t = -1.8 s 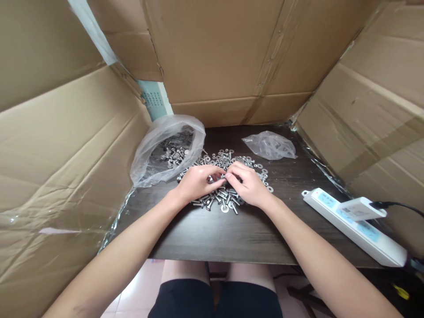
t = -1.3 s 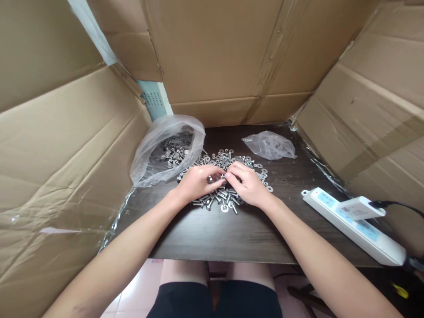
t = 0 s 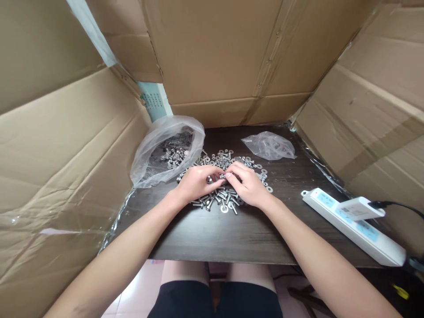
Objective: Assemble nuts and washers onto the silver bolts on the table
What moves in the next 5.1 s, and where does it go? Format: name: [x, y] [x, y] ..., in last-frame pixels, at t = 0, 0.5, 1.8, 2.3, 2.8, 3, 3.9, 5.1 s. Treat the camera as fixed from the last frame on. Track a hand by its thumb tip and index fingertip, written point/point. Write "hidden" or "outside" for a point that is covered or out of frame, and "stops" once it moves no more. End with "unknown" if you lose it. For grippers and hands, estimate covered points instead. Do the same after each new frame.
right hand: [227, 174]/[227, 180] [227, 174]/[225, 179] [227, 177]/[227, 177] [228, 178]/[225, 173] [227, 172]/[227, 180] [228, 170]/[227, 180] [229, 178]/[228, 163] [233, 182]/[228, 157]

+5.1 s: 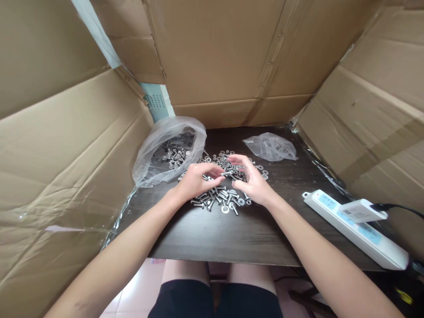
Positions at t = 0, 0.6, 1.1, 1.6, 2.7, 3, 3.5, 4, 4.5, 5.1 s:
right hand: [234, 182]/[230, 157] [228, 180]/[227, 168] [234, 162]/[231, 173] [225, 176]/[226, 173] [226, 175]/[227, 176] [228, 178]/[227, 172] [226, 179]/[226, 177] [227, 180]/[226, 179] [226, 179]/[227, 178] [226, 175]/[227, 182]

